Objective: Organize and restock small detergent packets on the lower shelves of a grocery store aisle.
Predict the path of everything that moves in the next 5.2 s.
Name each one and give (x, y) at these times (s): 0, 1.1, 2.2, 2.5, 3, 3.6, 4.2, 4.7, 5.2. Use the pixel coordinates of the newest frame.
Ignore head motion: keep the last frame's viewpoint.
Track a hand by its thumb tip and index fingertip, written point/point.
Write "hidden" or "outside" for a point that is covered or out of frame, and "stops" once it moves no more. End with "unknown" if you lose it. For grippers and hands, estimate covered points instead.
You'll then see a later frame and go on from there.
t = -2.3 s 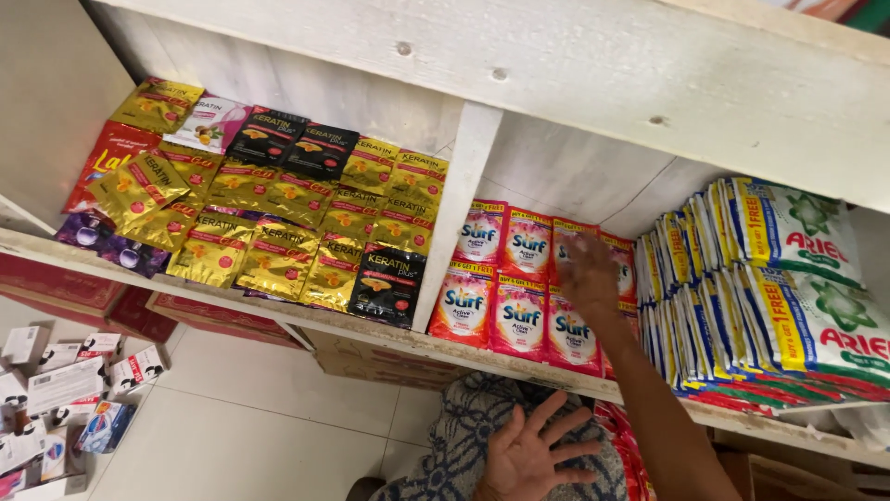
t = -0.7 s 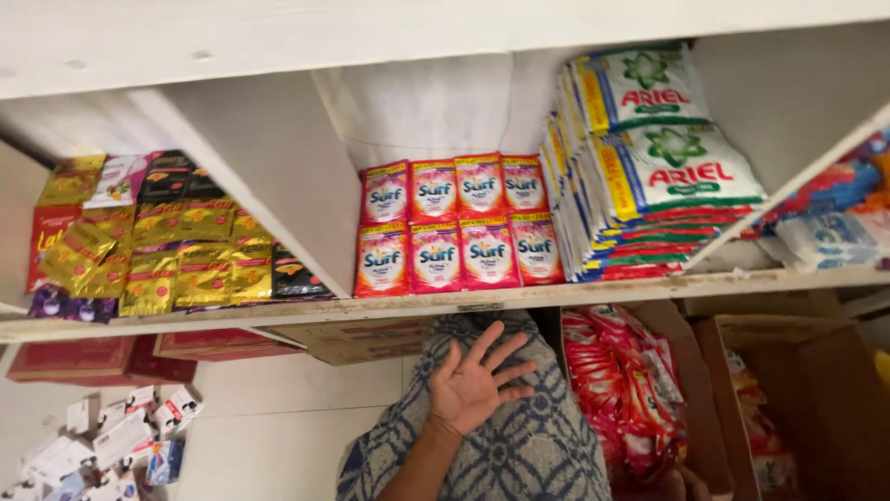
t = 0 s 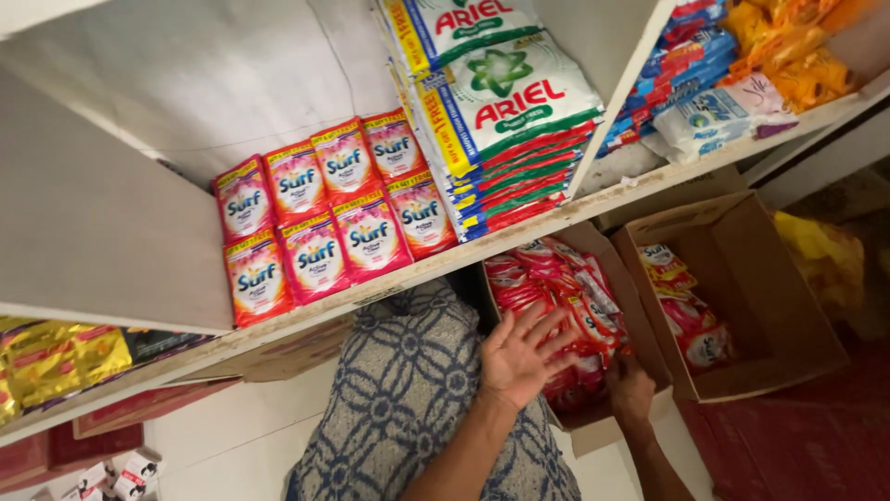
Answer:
red-orange Surf detergent packet: hidden (590, 334) (559, 372) (567, 376) (573, 374) (575, 375) (562, 382) (541, 360) (543, 364)
left hand: (508, 312)/(545, 304) (523, 330)/(545, 325) (528, 336)/(558, 339) (528, 337)/(551, 333) (534, 343)/(553, 329) (547, 345)/(564, 333) (539, 349)/(568, 344) (506, 331)/(537, 327) (510, 333)/(535, 330)
right hand: (610, 361)/(617, 352) (614, 345)/(616, 337) (590, 377)/(590, 375) (595, 386)/(596, 383) (600, 352)/(597, 349) (606, 358)/(603, 354) (646, 328)/(640, 325) (601, 346)/(608, 346) (594, 360)/(601, 353)

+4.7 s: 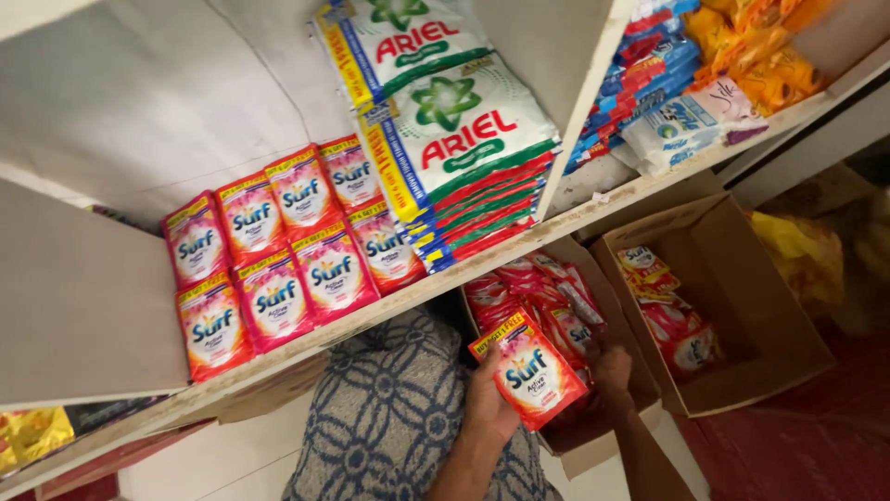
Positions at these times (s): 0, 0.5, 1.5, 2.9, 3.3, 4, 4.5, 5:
red-orange Surf detergent packet: (527, 370) (530, 373) (492, 350) (495, 369) (492, 359) (491, 368) (478, 368) (471, 368)
red-orange Surf detergent packet: (573, 333) (575, 334) (532, 379) (556, 382) (538, 384) (547, 380) (534, 370) (521, 361)
left hand: (490, 343)/(521, 336) (495, 344)/(520, 339) (516, 354)/(522, 338) (492, 367)/(513, 344) (505, 361)/(509, 344) (512, 359)/(523, 346) (497, 356)/(517, 342) (472, 350)/(500, 340)
right hand: (590, 347)/(597, 346) (584, 362)/(591, 353) (543, 392)/(550, 371) (577, 352)/(581, 348) (549, 365)/(553, 355) (560, 365)/(570, 353) (567, 374)/(572, 365) (563, 378)/(574, 360)

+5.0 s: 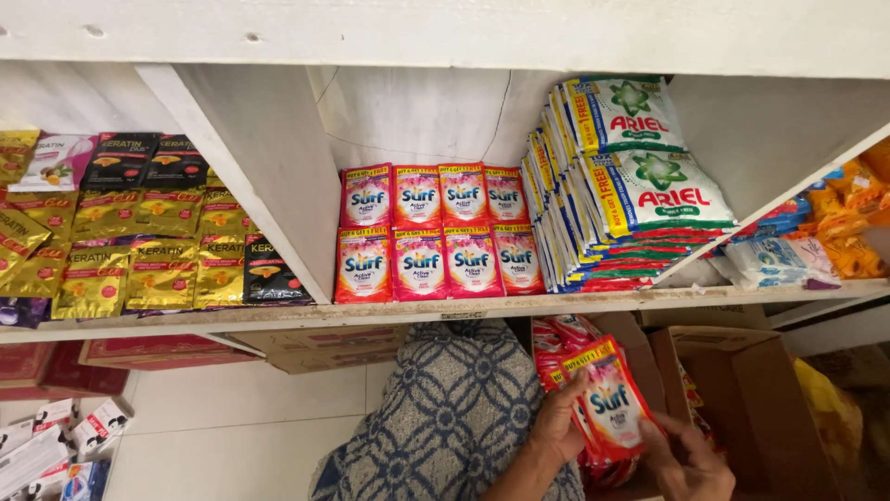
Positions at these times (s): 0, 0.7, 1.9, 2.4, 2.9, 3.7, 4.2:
red-orange Surf detergent packet: (570, 387) (569, 373) (575, 374) (567, 379) (506, 372) (483, 360) (480, 360)
red-orange Surf detergent packet: (609, 399) (608, 397) (625, 407) (611, 400) (549, 391) (515, 272) (517, 250)
left hand: (583, 370)/(602, 373) (569, 366)/(595, 370) (565, 359)/(595, 359) (580, 374)/(589, 356) (509, 369)/(522, 353) (459, 350)/(472, 332) (460, 350)/(473, 334)
right hand: (642, 428)/(654, 417) (606, 432)/(618, 409) (641, 432)/(646, 413) (623, 430)/(636, 408) (572, 415)/(578, 390) (528, 284)/(535, 270) (522, 266)/(533, 254)

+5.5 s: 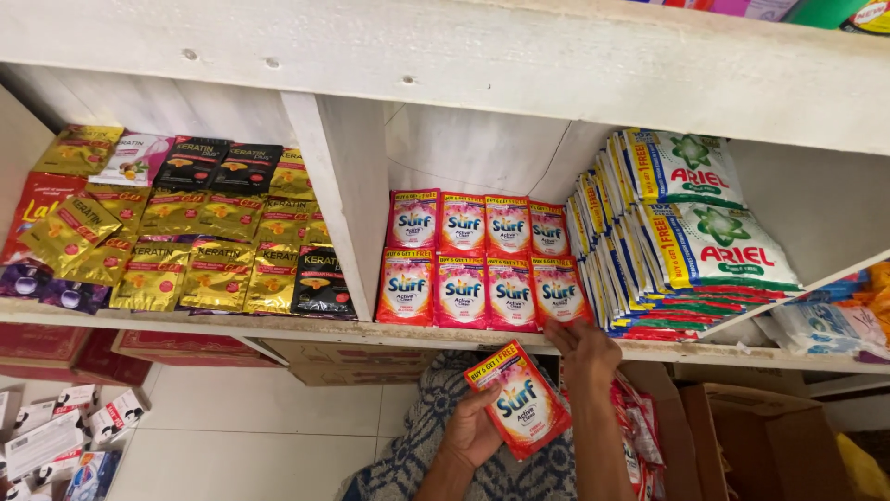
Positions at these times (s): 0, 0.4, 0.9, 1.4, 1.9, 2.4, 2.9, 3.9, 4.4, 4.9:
red-orange Surf detergent packet: (519, 399) (518, 399) (520, 398) (501, 383) (504, 364) (524, 305) (526, 227) (545, 216) (545, 217) (554, 219)
left hand: (496, 385)/(508, 371) (495, 385)/(508, 370) (496, 384)/(510, 368) (463, 359)/(497, 350) (494, 368)/(480, 332) (518, 320)/(498, 272) (520, 243)/(514, 209) (534, 221)/(533, 191) (539, 219)/(527, 188) (546, 232)/(546, 190)
right hand: (582, 327)/(577, 323) (566, 324)/(570, 311) (528, 288)/(538, 264) (531, 369)/(537, 346) (538, 361)/(532, 353) (559, 336)/(566, 322) (558, 316)/(566, 296) (527, 340)/(526, 326) (521, 343)/(520, 330) (521, 342)/(518, 329)

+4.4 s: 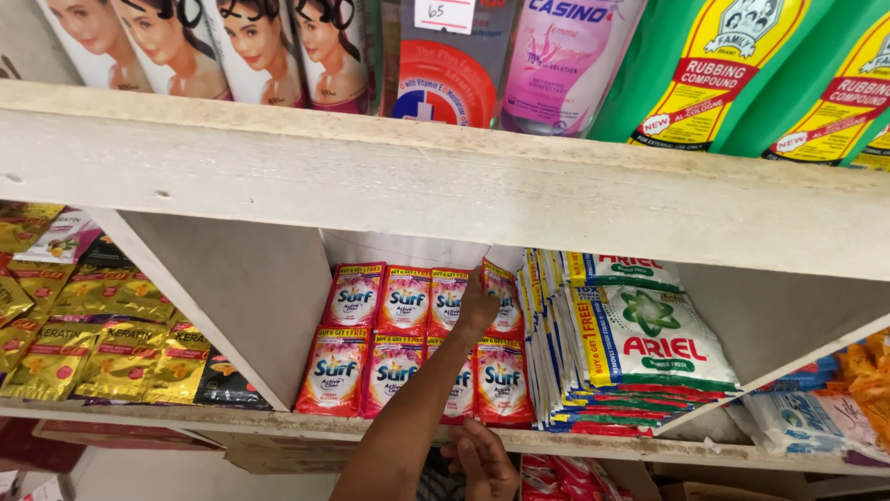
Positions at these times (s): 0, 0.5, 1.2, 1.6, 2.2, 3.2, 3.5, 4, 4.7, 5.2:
left hand: (493, 299)/(482, 267) (498, 314)/(495, 271) (503, 314)/(490, 282) (475, 314)/(467, 282) (477, 324)/(485, 291) (514, 339)/(519, 321) (516, 337)/(524, 321) (459, 313)/(453, 281) (407, 301)/(387, 280) (439, 303)/(430, 283)

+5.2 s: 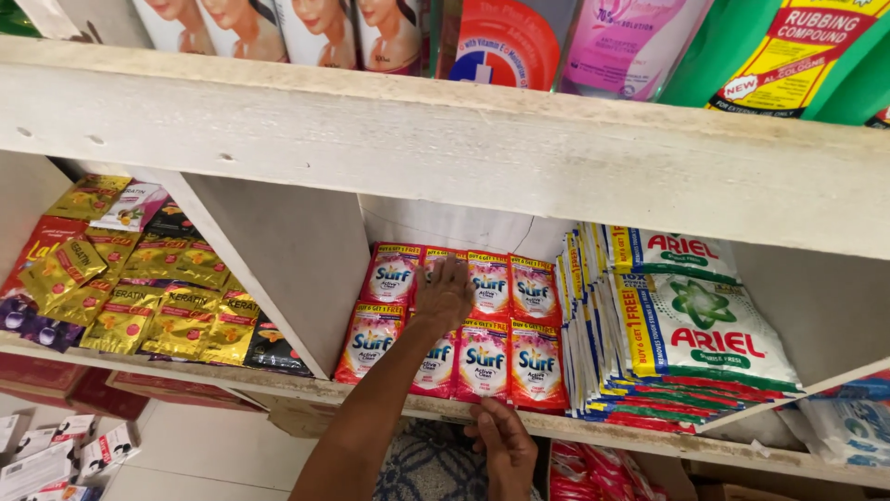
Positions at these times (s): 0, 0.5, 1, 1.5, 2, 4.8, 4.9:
left hand: (471, 284)/(462, 264) (480, 283)/(463, 262) (523, 307)/(517, 276) (529, 330)/(533, 288) (534, 320)/(534, 290) (552, 397)/(558, 366) (562, 420)/(568, 393)
right hand: (485, 414)/(486, 402) (483, 416)/(484, 403) (482, 416)/(483, 404) (481, 416)/(482, 404) (484, 414)/(483, 401) outside outside

